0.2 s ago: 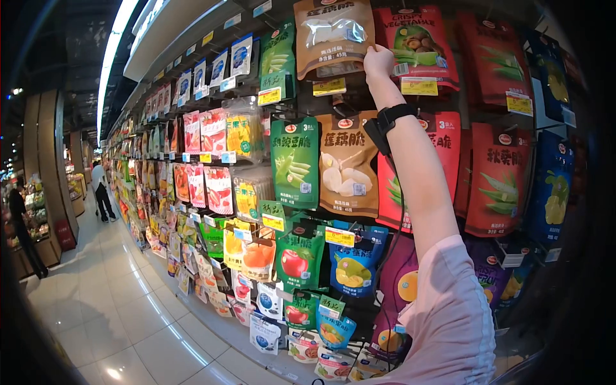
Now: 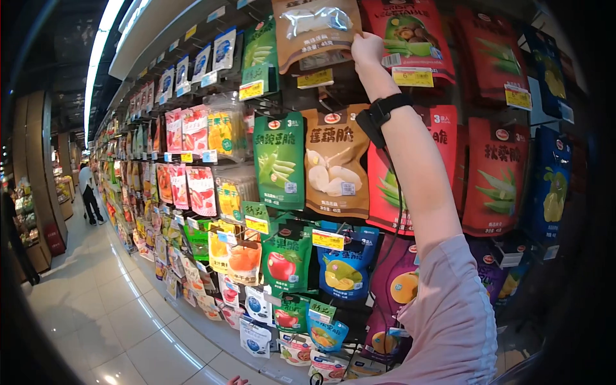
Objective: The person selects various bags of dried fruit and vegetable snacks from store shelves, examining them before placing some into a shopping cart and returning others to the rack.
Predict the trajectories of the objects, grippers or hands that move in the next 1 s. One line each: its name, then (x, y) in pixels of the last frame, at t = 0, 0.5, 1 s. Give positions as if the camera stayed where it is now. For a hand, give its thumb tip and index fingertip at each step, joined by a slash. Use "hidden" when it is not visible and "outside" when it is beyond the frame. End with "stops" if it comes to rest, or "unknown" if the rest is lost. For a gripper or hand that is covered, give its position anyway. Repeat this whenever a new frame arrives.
left hand: (240, 382)/(239, 377) (242, 367)/(243, 364) (212, 358)/(215, 355)

